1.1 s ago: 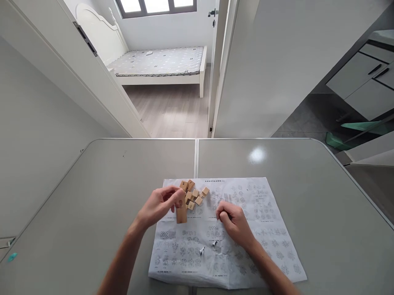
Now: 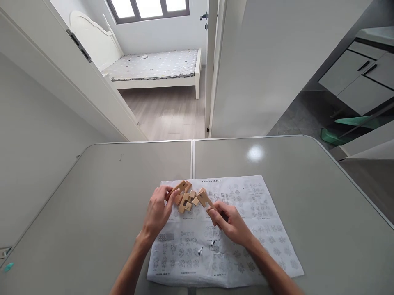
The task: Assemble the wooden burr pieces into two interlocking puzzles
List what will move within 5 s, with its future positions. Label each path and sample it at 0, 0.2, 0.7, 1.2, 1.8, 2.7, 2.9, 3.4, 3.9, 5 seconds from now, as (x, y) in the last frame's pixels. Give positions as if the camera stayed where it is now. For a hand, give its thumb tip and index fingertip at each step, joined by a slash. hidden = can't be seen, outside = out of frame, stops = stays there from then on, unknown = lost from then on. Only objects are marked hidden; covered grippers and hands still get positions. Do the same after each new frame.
flat brown notched wooden slat: (207, 202) (207, 202) (207, 204) (210, 208) (209, 200) (212, 196) (212, 195) (213, 194) (220, 188) (223, 190)
flat brown slotted wooden slat: (179, 189) (190, 193) (201, 193) (204, 194) (213, 199) (215, 202) (215, 202) (216, 201) (227, 194) (230, 197)
flat brown notched wooden slat: (187, 188) (187, 188) (187, 188) (187, 188) (187, 188) (187, 188) (182, 192) (176, 190) (209, 202) (225, 208)
left hand: (177, 190)/(176, 195) (188, 195)/(190, 197) (195, 203)/(202, 189) (196, 206)/(205, 190) (205, 209)/(212, 200) (182, 194)/(182, 190) (179, 194)/(176, 193) (174, 193)/(168, 200) (196, 198)/(198, 200) (210, 203)/(209, 206)
right hand: (211, 211)/(213, 220) (211, 212)/(212, 220) (210, 212)/(211, 220) (210, 214)/(210, 218) (212, 215)/(214, 219) (214, 210)/(213, 214) (214, 210)/(214, 215) (216, 210)/(213, 213) (226, 200)/(225, 209) (229, 209)/(220, 209)

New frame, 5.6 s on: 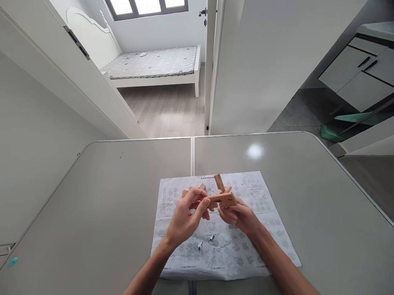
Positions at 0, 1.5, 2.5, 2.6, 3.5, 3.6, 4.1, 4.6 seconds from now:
flat brown notched wooden slat: (220, 185) (215, 197) (245, 178) stops
flat brown slotted wooden slat: (227, 191) (219, 198) (243, 178) stops
flat brown notched wooden slat: (222, 199) (223, 202) (249, 180) stops
pale notched wooden block: (202, 187) (202, 187) (202, 187) (202, 187) (202, 187) (202, 187) (195, 192) (196, 194)
left hand: (209, 198)/(207, 201) (209, 197)/(210, 200) (176, 181)/(177, 182) (177, 181)/(177, 182) (181, 185)/(181, 187) (182, 186)/(183, 187) (192, 212)/(190, 188) (186, 211)/(182, 189)
right hand: (224, 204)/(219, 206) (222, 213)/(223, 224) (242, 182)/(240, 185) (242, 181)/(241, 184) (224, 193)/(222, 197) (220, 197)/(218, 201) (203, 202)/(198, 187) (204, 197)/(201, 194)

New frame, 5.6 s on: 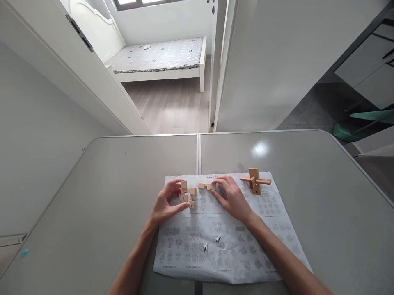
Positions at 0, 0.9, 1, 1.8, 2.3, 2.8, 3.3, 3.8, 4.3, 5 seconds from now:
pale notched wooden block: (184, 192) (185, 193) (185, 193) (185, 193) (192, 195) (201, 204) (203, 208) (205, 209) (203, 206) (203, 207)
pale notched wooden block: (193, 197) (193, 199) (193, 200) (196, 202) (200, 196) (200, 198) (201, 201) (199, 204) (201, 202) (201, 202)
left hand: (190, 204)/(184, 182) (190, 204)/(185, 183) (190, 205)/(185, 183) (190, 205)/(185, 182) (198, 206)/(191, 186) (207, 215)/(199, 193) (197, 202)/(199, 198) (201, 208)/(200, 200) (208, 221)/(201, 198) (207, 219)/(200, 203)
right hand: (213, 189)/(210, 184) (205, 205)/(190, 200) (205, 206)/(191, 201) (203, 204)/(196, 202) (207, 202)/(204, 193) (207, 199)/(208, 198) (206, 200)/(208, 202) stops

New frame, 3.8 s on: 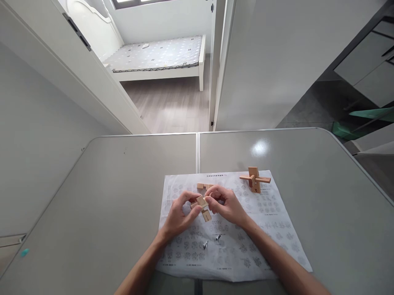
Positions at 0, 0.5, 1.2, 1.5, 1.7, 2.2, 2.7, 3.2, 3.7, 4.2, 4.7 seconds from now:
pale notched wooden block: (204, 208) (203, 205) (202, 206) (202, 206) (202, 207) (189, 193) (194, 194) (198, 197) (201, 198) stops
pale notched wooden block: (198, 203) (200, 200) (200, 200) (200, 201) (200, 201) (186, 188) (191, 188) (196, 192) (198, 194) stops
pale notched wooden block: (205, 187) (205, 187) (205, 187) (205, 187) (205, 187) (205, 187) (206, 192) (206, 193) (205, 197) stops
left hand: (200, 207)/(200, 199) (207, 219)/(201, 197) (207, 218)/(199, 201) (207, 218)/(200, 201) (206, 219)/(200, 200) (194, 198)/(184, 186) (200, 202)/(190, 183) (199, 203)/(196, 186) (202, 204)/(200, 187) (202, 205)/(202, 187) (203, 207)/(201, 187)
right hand: (206, 198)/(207, 201) (206, 200)/(206, 198) (205, 201)/(206, 201) (205, 201)/(206, 201) (205, 201)/(206, 200) (209, 190)/(210, 180) (206, 194)/(204, 189) (206, 197)/(209, 194) (205, 201)/(207, 199) (207, 200)/(206, 200) (207, 201)/(205, 196)

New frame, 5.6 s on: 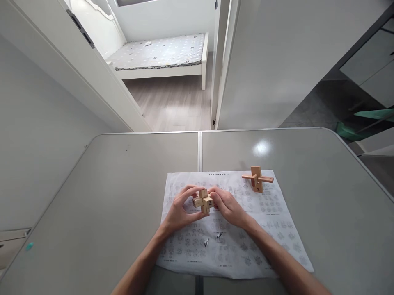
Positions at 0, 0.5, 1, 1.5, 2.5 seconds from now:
pale notched wooden block: (204, 203) (210, 192) (261, 205) (275, 200) (276, 205)
pale notched wooden block: (203, 202) (209, 188) (260, 200) (274, 197) (275, 202)
pale notched wooden block: (206, 200) (207, 188) (262, 204) (277, 199) (278, 205)
left hand: (208, 212)/(206, 190) (203, 206)/(198, 179) (201, 200)/(202, 186) (201, 198)/(202, 187) (200, 197)/(203, 190)
right hand: (211, 193)/(210, 202) (217, 185)/(214, 189) (272, 210)/(267, 205) (286, 204)/(281, 199) (232, 214)/(229, 219)

